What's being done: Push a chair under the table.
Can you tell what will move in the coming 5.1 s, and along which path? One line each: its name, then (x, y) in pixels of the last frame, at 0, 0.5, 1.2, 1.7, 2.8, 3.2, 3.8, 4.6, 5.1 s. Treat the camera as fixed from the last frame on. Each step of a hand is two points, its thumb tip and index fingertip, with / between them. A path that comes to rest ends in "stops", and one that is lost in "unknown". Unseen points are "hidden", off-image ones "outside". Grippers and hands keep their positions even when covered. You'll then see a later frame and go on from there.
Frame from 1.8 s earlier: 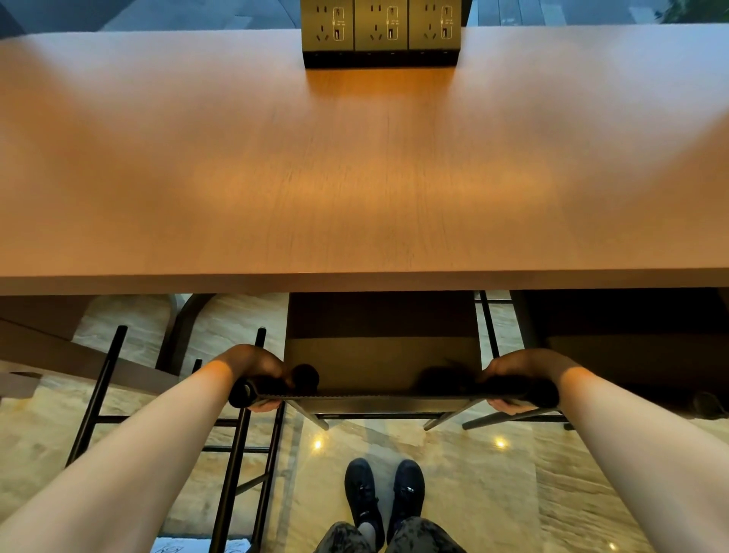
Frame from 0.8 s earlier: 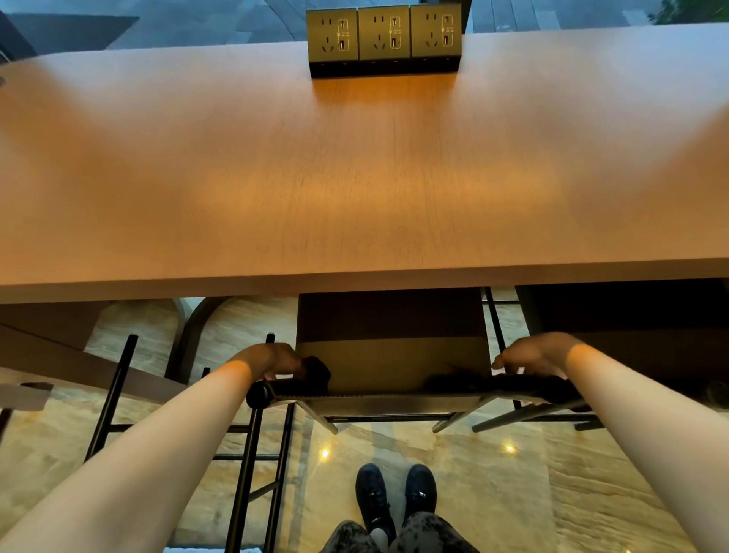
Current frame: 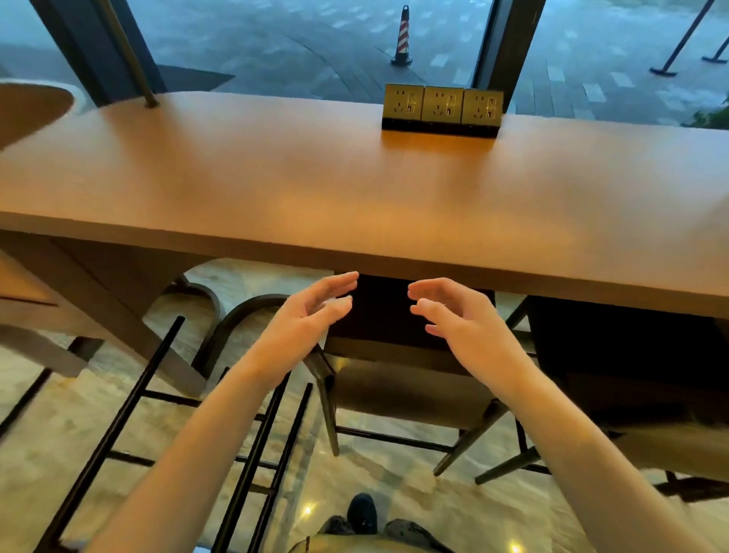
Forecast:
left hand: (347, 301)/(358, 276) outside/(356, 479) unknown
right hand: (419, 300)/(406, 285) (475, 531)/(449, 475) unknown

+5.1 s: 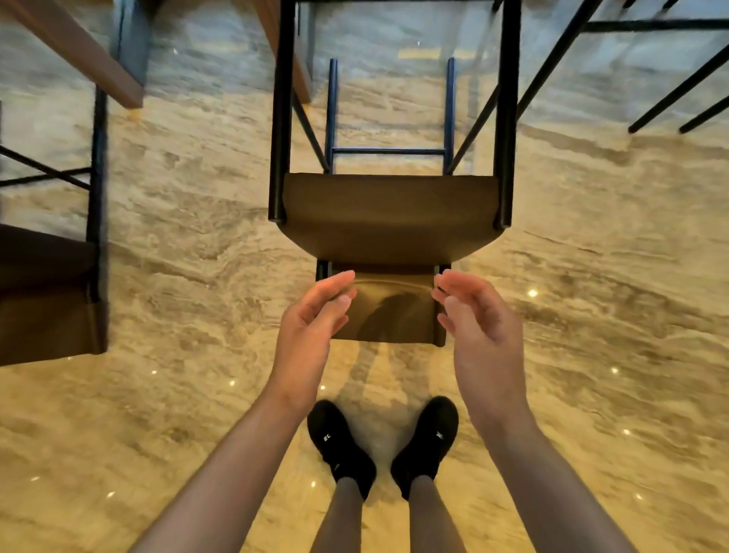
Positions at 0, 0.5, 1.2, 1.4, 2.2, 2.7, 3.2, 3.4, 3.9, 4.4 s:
brown leather bar chair: (390, 217) (390, 217) (384, 222) (385, 218) (385, 216) (393, 212) (410, 126) (426, 28) outside outside
left hand: (346, 296)/(356, 273) (351, 313)/(358, 304) (328, 298)/(322, 301) (331, 300)/(326, 305) (331, 300)/(325, 303) (325, 310)/(316, 315) (288, 289)/(267, 310) (268, 230)/(245, 254) outside outside
right hand: (453, 294)/(442, 272) (431, 322)/(432, 307) (432, 304)/(449, 295) (437, 306)/(440, 311) (432, 305)/(437, 307) (453, 313)/(465, 318) (529, 291)/(549, 311) (606, 225)/(616, 254) outside outside

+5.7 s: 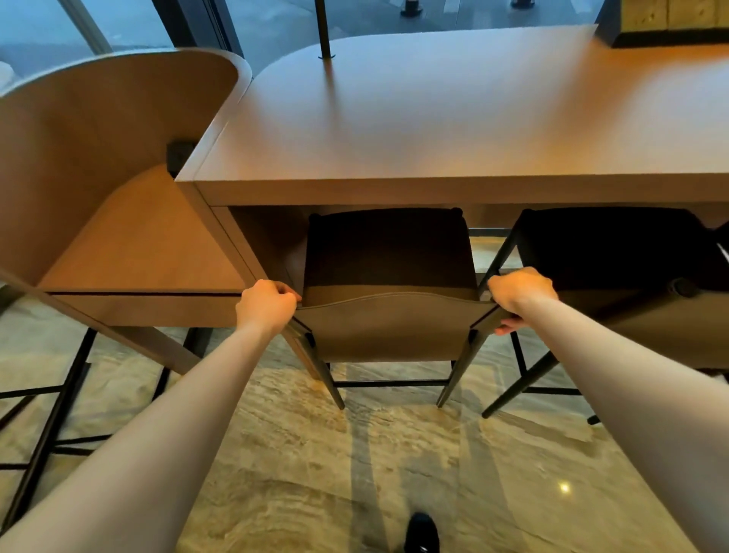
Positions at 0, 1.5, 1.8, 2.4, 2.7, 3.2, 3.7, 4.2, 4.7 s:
left hand: (284, 295)/(301, 300) (281, 288)/(277, 278) (281, 292)/(280, 289) (283, 282)/(286, 282) (288, 263)/(299, 255) (277, 264)/(288, 243) outside/(40, 317) unknown

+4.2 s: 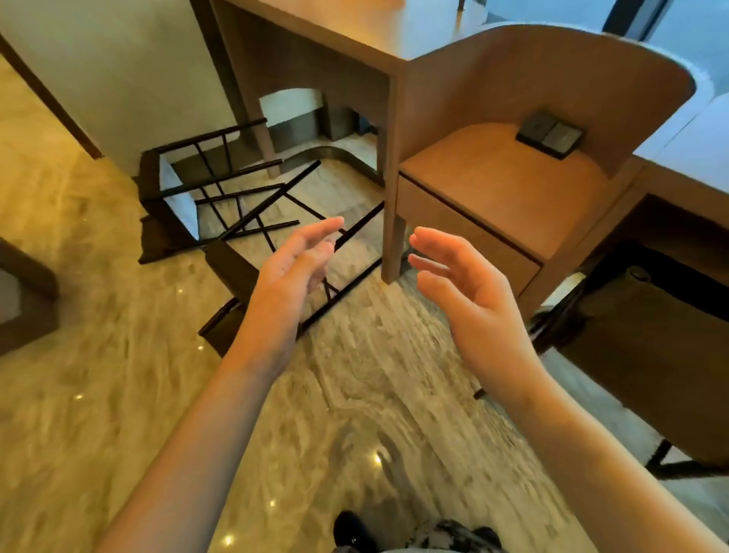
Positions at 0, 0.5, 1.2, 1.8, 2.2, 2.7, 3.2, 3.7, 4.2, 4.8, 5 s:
brown leather bar chair: (245, 279) (245, 279) (245, 279) (245, 279) (245, 279) (245, 279) (245, 279) (245, 279) (245, 279) (276, 307) (279, 306)
left hand: (318, 247)/(338, 223) (68, 267)/(88, 239) (3, 138)/(15, 118) (16, 121)/outside (1, 127)/outside (4, 177)/(20, 173) (81, 191)/(98, 187) (139, 232)/(155, 233) (191, 294)/(195, 292) (222, 316)/(220, 309) (221, 318)/(218, 317)
right hand: (411, 273)/(403, 232) (172, 260)/(159, 224) (70, 140)/(65, 123) (36, 124)/(40, 109) (17, 132)/(22, 116) (16, 204)/(24, 188) (93, 218)/(107, 211) (170, 266)/(182, 263) (212, 323)/(223, 324) (245, 362)/(258, 368) (252, 363)/(258, 369)

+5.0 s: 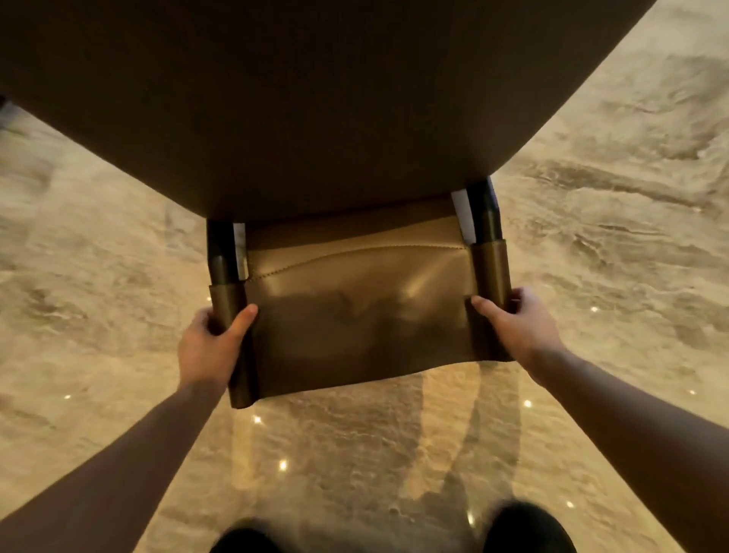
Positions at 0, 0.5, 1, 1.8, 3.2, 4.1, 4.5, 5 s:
brown leather bar chair: (342, 143) (342, 126) (342, 131) (326, 70) hidden hidden hidden hidden
left hand: (251, 303)/(236, 311) (249, 321)/(243, 328) (251, 322)/(239, 326) (173, 311)/(159, 323) unknown
right hand: (475, 298)/(493, 294) (474, 295)/(492, 299) (475, 299)/(496, 301) (521, 291)/(548, 300) unknown

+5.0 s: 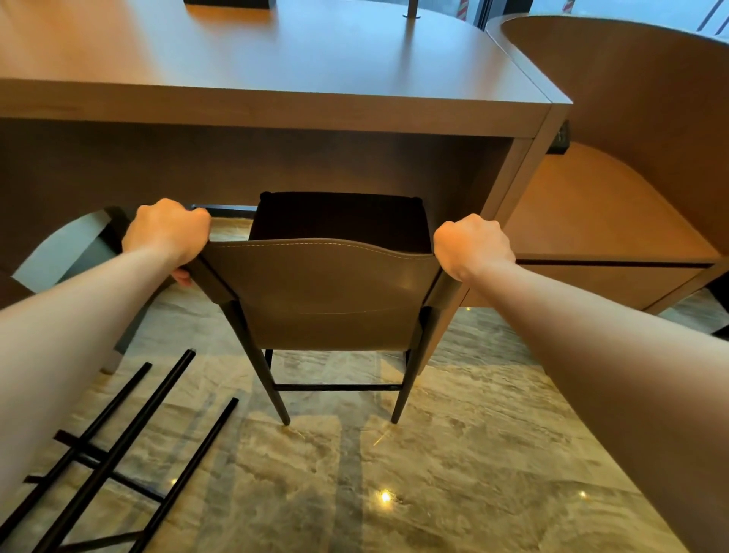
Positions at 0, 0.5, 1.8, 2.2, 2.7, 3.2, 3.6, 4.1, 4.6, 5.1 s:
left hand: (200, 214)/(193, 235) (215, 247)/(177, 258) unknown

